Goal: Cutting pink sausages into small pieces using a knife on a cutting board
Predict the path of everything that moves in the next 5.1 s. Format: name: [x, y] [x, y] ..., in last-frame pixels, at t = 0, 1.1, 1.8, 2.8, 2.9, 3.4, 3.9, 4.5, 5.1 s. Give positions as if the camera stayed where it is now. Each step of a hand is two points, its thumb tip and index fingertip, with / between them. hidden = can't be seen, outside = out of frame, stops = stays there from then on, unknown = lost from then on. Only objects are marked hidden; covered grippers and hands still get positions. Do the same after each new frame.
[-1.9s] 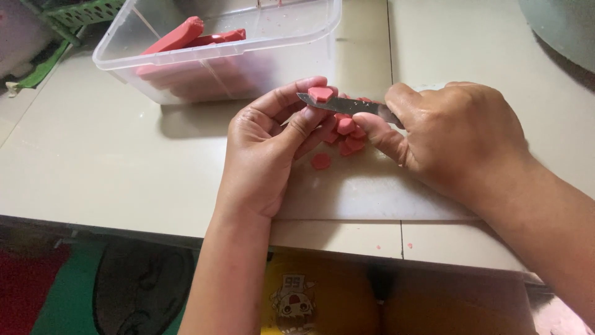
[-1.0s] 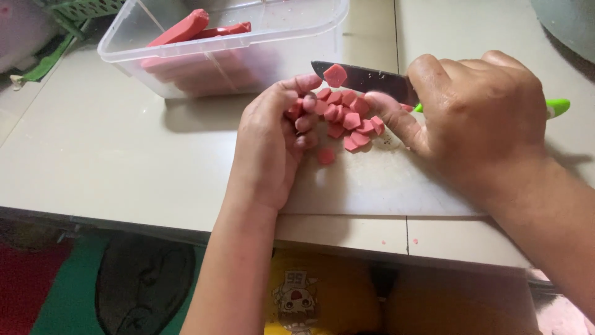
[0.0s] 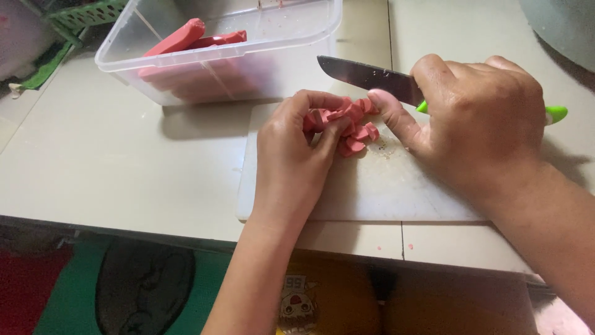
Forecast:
green-handled knife: [405, 88] [378, 117] [378, 116] [389, 100] [390, 100] [394, 98] [409, 80] [388, 96] [368, 112]
short pink sausage stub: [313, 121] [326, 105] [327, 102] [323, 115] [321, 115] [323, 118] [325, 122] [317, 99] [322, 95]
left hand: [341, 120]/[341, 110] [339, 112]/[301, 64] [322, 110]/[278, 53] [324, 99]/[323, 76] [324, 93]/[341, 99] [333, 95]/[346, 117] [357, 126]/[353, 104] [323, 106]/[315, 84] [319, 105]/[317, 83]
right hand: [378, 93]/[434, 98] [366, 134]/[412, 128] [366, 132]/[412, 127] [363, 110]/[417, 112] [361, 108]/[421, 111] [363, 102]/[425, 110] [385, 85]/[438, 93] [374, 111]/[406, 99] [366, 129]/[395, 125]

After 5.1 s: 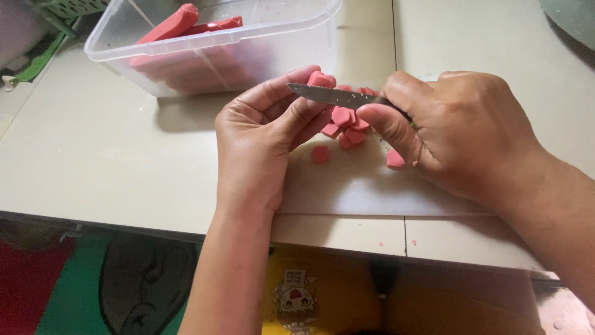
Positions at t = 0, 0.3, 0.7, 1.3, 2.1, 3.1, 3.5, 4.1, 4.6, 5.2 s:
green-handled knife: [370, 102] [369, 99] [368, 100] [382, 85] [366, 102] [366, 100] [390, 83] [385, 92] [406, 70] [392, 96]
short pink sausage stub: [321, 84] [323, 83] [324, 83] [322, 88] [316, 84] [324, 92] [310, 87] [318, 87] [333, 96] hidden
left hand: [317, 95]/[316, 72] [323, 95]/[322, 76] [319, 94]/[320, 74] [331, 95]/[336, 78] [314, 95]/[308, 79] [324, 101]/[315, 85] [329, 89]/[319, 85] [329, 82]/[340, 95] [334, 98]/[349, 91] [338, 124]/[345, 109]
right hand: [368, 120]/[398, 116] [367, 114]/[402, 117] [365, 116]/[399, 119] [363, 103]/[418, 93] [367, 123]/[393, 108] [367, 116]/[401, 115] [360, 97]/[428, 92] [357, 90]/[421, 100] [382, 78]/[443, 85] [377, 113]/[391, 74]

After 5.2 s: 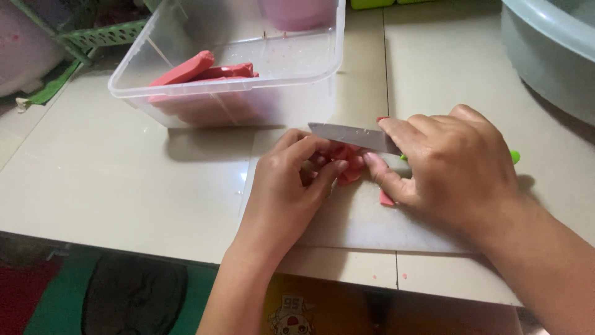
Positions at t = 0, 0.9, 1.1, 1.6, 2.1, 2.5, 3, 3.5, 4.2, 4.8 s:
green-handled knife: [385, 142] [382, 140] [379, 141] [376, 138] [399, 100] [407, 75] [380, 115] [371, 112] [394, 115] [439, 108]
pile of pink sausage slices: [347, 162] [347, 162] [347, 162] [347, 162] [347, 162] [347, 162] [347, 162] [347, 162] [344, 151] [409, 148]
left hand: [338, 166]/[344, 154] [329, 169]/[336, 152] [324, 172]/[325, 148] [325, 158]/[330, 145] [316, 144]/[316, 140] [281, 124]/[290, 127] [283, 164]/[295, 134] [285, 172]/[305, 134] [364, 226]/[331, 127] [426, 186]/[406, 126]
right hand: [371, 157]/[384, 123] [403, 165]/[376, 104] [401, 164]/[374, 107] [399, 160]/[375, 121] [381, 139]/[393, 98] [447, 95]/[391, 94] [420, 116]/[376, 124] [408, 117]/[393, 126] [405, 135]/[388, 138] [428, 139]/[404, 135]

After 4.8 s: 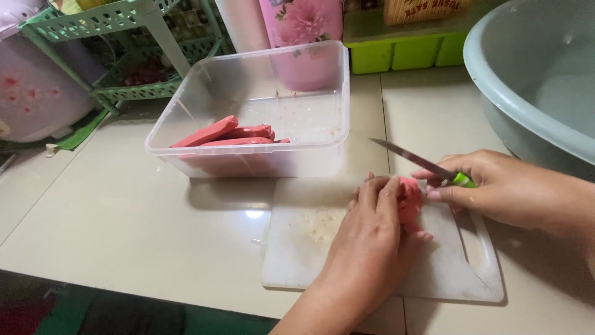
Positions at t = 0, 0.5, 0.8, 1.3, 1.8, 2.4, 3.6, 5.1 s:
green-handled knife: [432, 167] [430, 175] [441, 165] [423, 179] [429, 171] [435, 146] [403, 145] [368, 178]
long pink sausage: [205, 134] [205, 134] [205, 134] [205, 134] [205, 134] hidden [331, 161] [339, 210]
pile of pink sausage slices: [408, 203] [427, 195] [408, 206] [409, 206] [392, 208] stops
left hand: [425, 238]/[405, 186] [442, 229]/[424, 185] [382, 256]/[373, 183] [406, 236]/[389, 197] [406, 242]/[378, 184] [243, 110]/[250, 86] [329, 167]/[348, 155] [341, 179]/[344, 163]
right hand: [424, 195]/[403, 188] [436, 208]/[423, 196] [433, 185]/[419, 186] [443, 195]/[407, 184] [438, 188]/[427, 185] [437, 167]/[434, 170] [410, 146]/[409, 175] [373, 188]/[346, 161]

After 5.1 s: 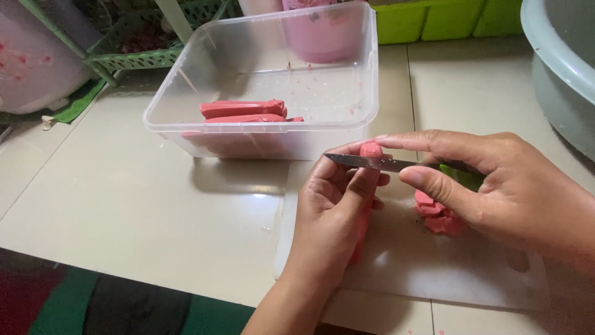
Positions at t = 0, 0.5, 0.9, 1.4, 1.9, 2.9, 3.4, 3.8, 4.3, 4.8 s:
green-handled knife: [402, 167] [401, 165] [393, 163] [416, 154] [451, 169] [414, 163] [398, 172] [395, 174] stops
long pink sausage: [364, 202] [365, 205] [365, 211] [347, 207] [349, 206] [362, 209] [367, 212] [366, 214] stops
left hand: [371, 166]/[373, 148] [375, 162]/[377, 153] [375, 173]/[382, 154] [340, 157]/[347, 144] [343, 156]/[351, 145] [370, 168]/[373, 155] [379, 168]/[386, 157] [374, 165]/[387, 162] [372, 165]/[384, 162] [370, 172]/[380, 165]
right hand: [408, 179]/[375, 145] [407, 175]/[371, 141] [434, 193]/[366, 145] [475, 183]/[408, 145] [442, 210]/[404, 183] [432, 166]/[410, 142] [412, 180]/[379, 148] [402, 184]/[364, 156] [405, 177]/[365, 158] [396, 178]/[378, 149]

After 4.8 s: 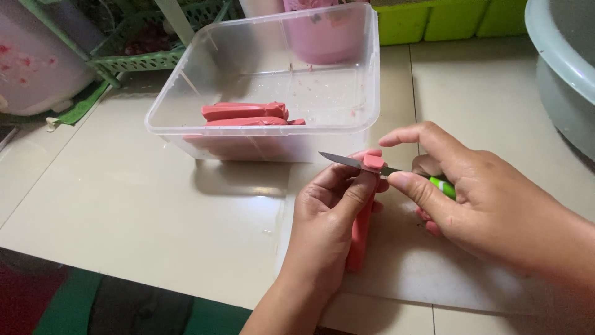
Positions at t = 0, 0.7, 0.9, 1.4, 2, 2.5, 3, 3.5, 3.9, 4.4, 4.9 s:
green-handled knife: [393, 173] [416, 166] [418, 169] [449, 181] [461, 189] [470, 183] [430, 171] [409, 178] [408, 176] [406, 176] [402, 171]
long pink sausage: [363, 217] [349, 209] [344, 207] [351, 210] [360, 210] [358, 204] [364, 205] [366, 208] stops
left hand: [370, 175]/[381, 168] [345, 161]/[354, 155] [339, 159]/[344, 147] [352, 164]/[356, 149] [368, 168]/[369, 149] [352, 162]/[373, 156] [368, 171]/[380, 156] [369, 173]/[384, 159] [372, 171]/[388, 168] [370, 171]/[386, 159] [367, 173]/[385, 165]
right hand: [396, 181]/[379, 152] [426, 186]/[383, 156] [437, 185]/[402, 160] [433, 213]/[403, 181] [458, 218]/[408, 187] [473, 194]/[452, 155] [443, 172]/[409, 139] [415, 188]/[381, 158] [416, 186]/[379, 154] [409, 186]/[382, 143] [408, 183]/[376, 153]

